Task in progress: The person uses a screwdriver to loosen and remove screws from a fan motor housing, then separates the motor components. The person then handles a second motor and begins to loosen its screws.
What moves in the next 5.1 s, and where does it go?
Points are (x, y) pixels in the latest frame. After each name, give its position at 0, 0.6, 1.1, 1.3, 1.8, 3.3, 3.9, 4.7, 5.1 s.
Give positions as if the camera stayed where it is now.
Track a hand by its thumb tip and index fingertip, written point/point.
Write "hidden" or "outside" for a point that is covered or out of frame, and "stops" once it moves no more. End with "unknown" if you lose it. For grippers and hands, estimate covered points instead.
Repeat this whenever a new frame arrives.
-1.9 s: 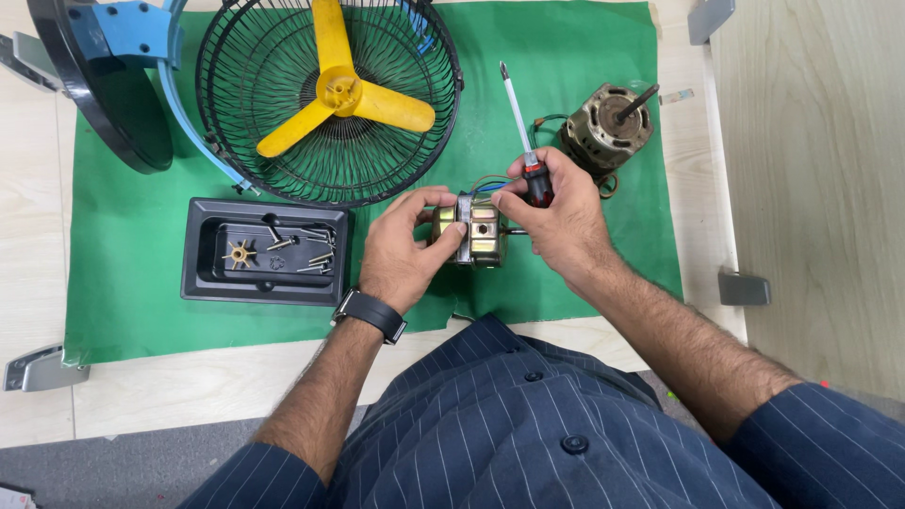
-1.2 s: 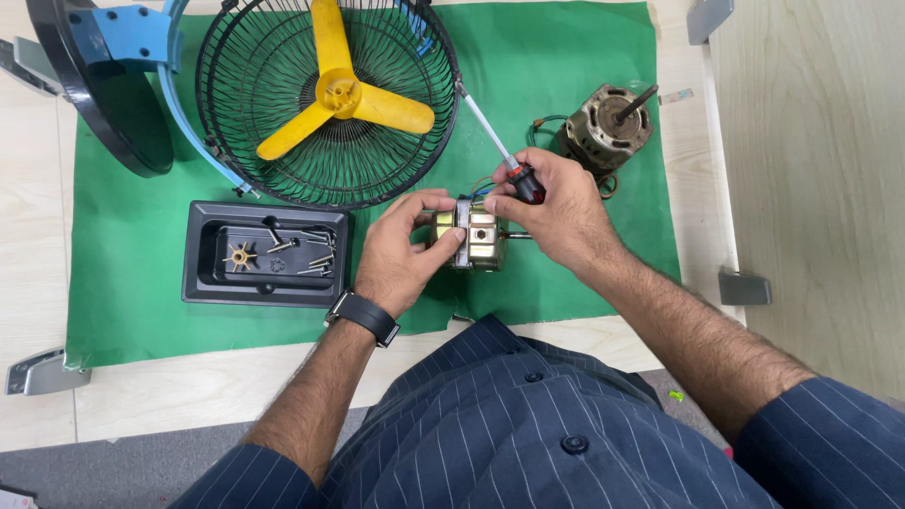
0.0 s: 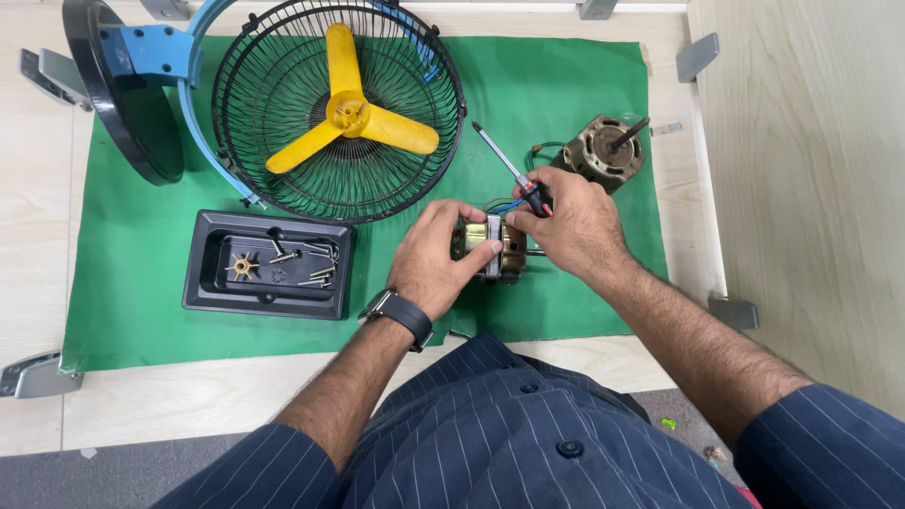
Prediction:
red and black screwdriver: (520, 180) (500, 208) (491, 215) (489, 215) (491, 220) (509, 204) (509, 207) (505, 212) (504, 212)
left hand: (496, 246)/(474, 220) (478, 259)/(469, 211) (296, 260)/(293, 241) (321, 281)/(315, 256) (302, 259)/(303, 247) (465, 212)/(458, 187) (471, 206)/(472, 198) (469, 209)/(471, 204) (471, 211)/(467, 208)
right hand: (510, 221)/(525, 201) (462, 271)/(509, 231) (468, 271)/(500, 221) (465, 271)/(498, 221) (464, 271)/(497, 219) (469, 268)/(513, 223) stops

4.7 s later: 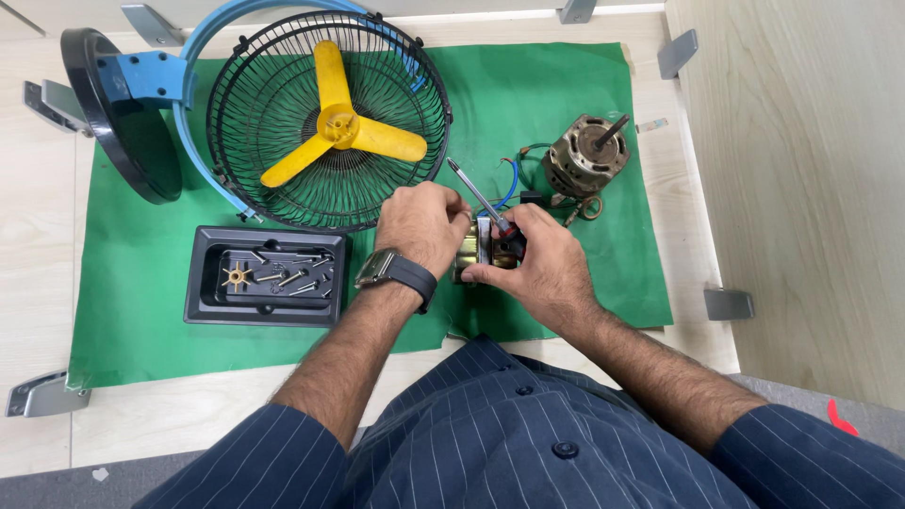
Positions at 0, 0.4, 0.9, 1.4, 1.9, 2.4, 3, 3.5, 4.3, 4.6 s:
red and black screwdriver: (496, 218) (495, 218) (495, 218) (489, 212) (489, 215) (490, 215) (490, 214) (493, 217) (560, 203) (570, 224)
left hand: (462, 216)/(463, 211) (464, 218)/(460, 216) (466, 220)/(465, 217) (471, 245)/(469, 223) (469, 240)/(471, 215) (471, 238)/(471, 207) (470, 237)/(473, 212) (471, 233)/(470, 216) (476, 277)/(473, 210) (479, 277)/(475, 210)
right hand: (463, 279)/(506, 234) (463, 280)/(506, 233) (463, 278)/(506, 234) (467, 276)/(504, 235) (463, 281)/(505, 230) (463, 281)/(503, 233) (462, 279)/(500, 229) (475, 270)/(499, 224) (566, 210)/(555, 202) (574, 229)/(574, 223)

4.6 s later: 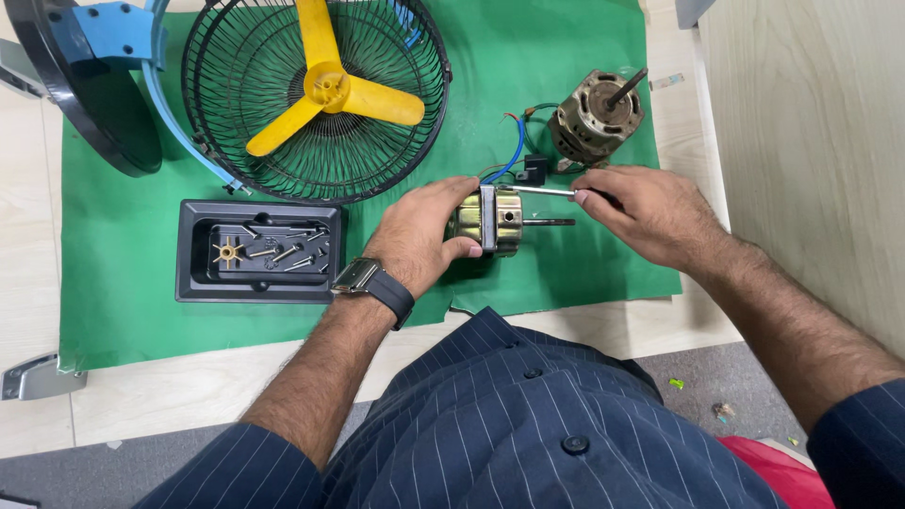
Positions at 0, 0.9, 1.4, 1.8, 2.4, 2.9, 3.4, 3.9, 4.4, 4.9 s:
left hand: (478, 253)/(474, 179) (479, 250)/(474, 177) (479, 253)/(473, 178) (480, 253)/(474, 177) (480, 253)/(474, 177) (479, 253)/(473, 176) (478, 253)/(460, 168) (476, 252)/(466, 178) stops
right hand: (581, 199)/(582, 191) (578, 197)/(580, 192) (584, 198)/(584, 196) (582, 195)/(581, 193) (580, 195)/(578, 194) (575, 197)/(577, 194) (592, 210)/(591, 184) (589, 197)/(577, 175) (603, 197)/(603, 182) (612, 211)/(621, 176)

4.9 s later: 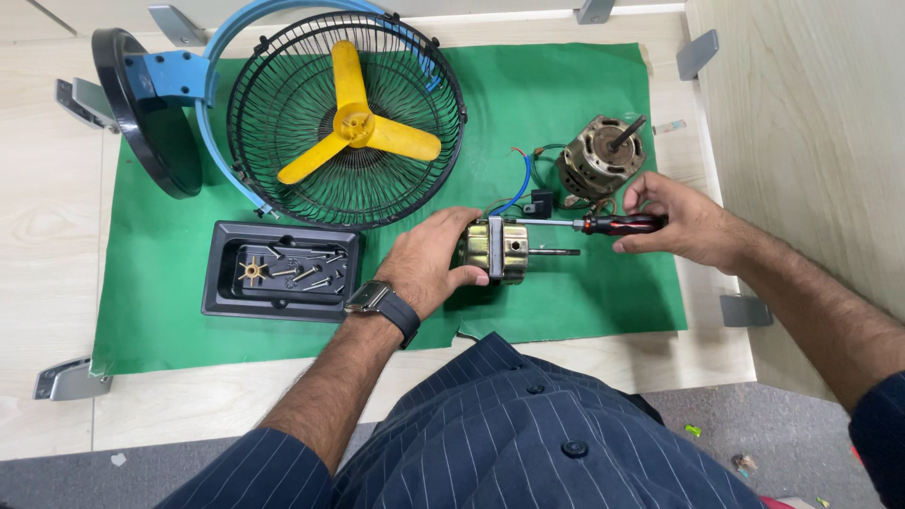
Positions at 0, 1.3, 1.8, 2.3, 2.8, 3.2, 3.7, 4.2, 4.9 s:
red and black screwdriver: (588, 223) (589, 212) (587, 205) (591, 210) (594, 210) (596, 201) (594, 204) (592, 216) (593, 218)
right hand: (620, 246)/(628, 213) (654, 182)/(637, 208) (648, 172)/(638, 201) (672, 187)/(636, 187) (664, 173)/(645, 188) (663, 176)/(653, 166) (676, 181)/(653, 164) (678, 202)/(643, 202) (686, 199)/(629, 227)

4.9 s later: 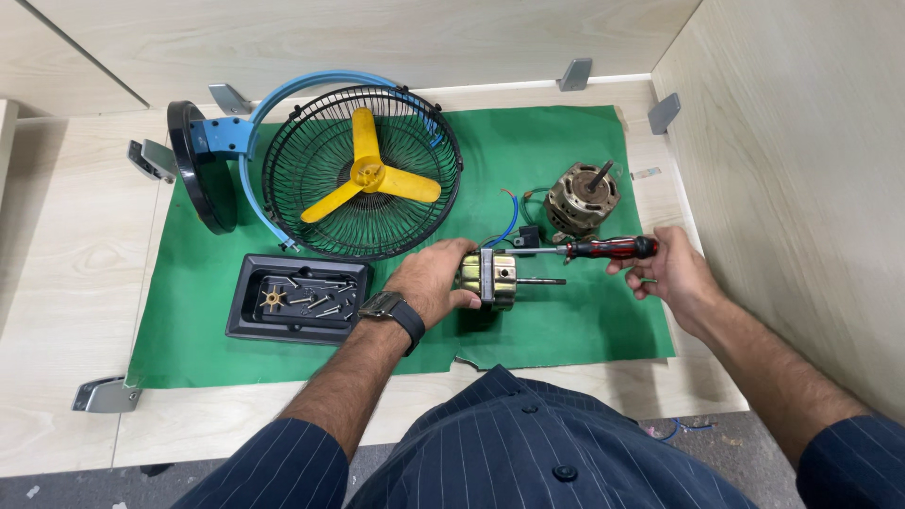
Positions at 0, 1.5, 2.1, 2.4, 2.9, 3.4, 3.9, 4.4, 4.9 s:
red and black screwdriver: (578, 249) (566, 240) (567, 234) (563, 238) (566, 229) (565, 235) stops
right hand: (657, 228)/(611, 255) (621, 214)/(626, 254) (626, 218)/(617, 220) (618, 214)/(621, 243) (621, 208)/(620, 235) (624, 215)/(617, 217) (635, 219)/(622, 220) (624, 216)/(618, 223) (636, 221)/(624, 220)

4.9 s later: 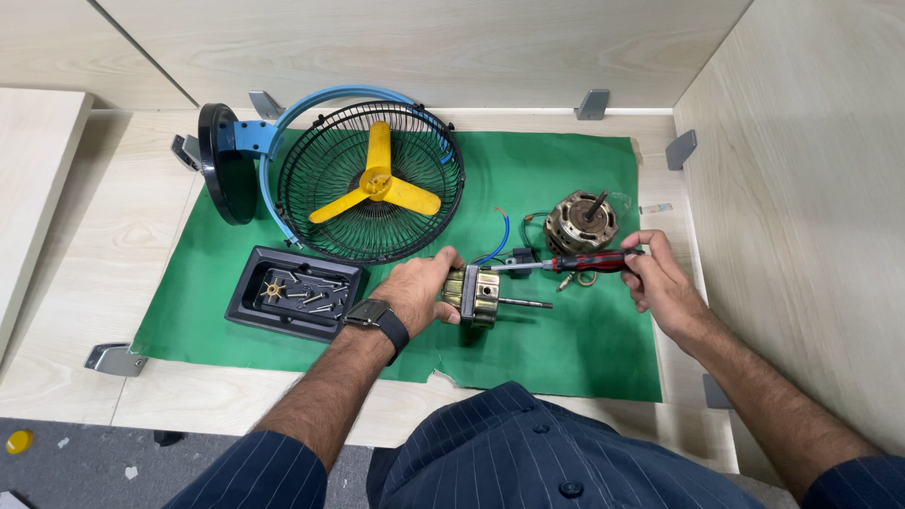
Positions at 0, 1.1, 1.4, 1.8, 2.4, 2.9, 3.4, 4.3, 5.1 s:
right hand: (635, 256)/(625, 253) (620, 249)/(622, 284) (617, 246)/(598, 261) (604, 270)/(606, 272) (604, 250)/(602, 275) (599, 269)/(611, 271) (599, 268)/(609, 272) (580, 301)/(590, 261) (584, 283)/(601, 276)

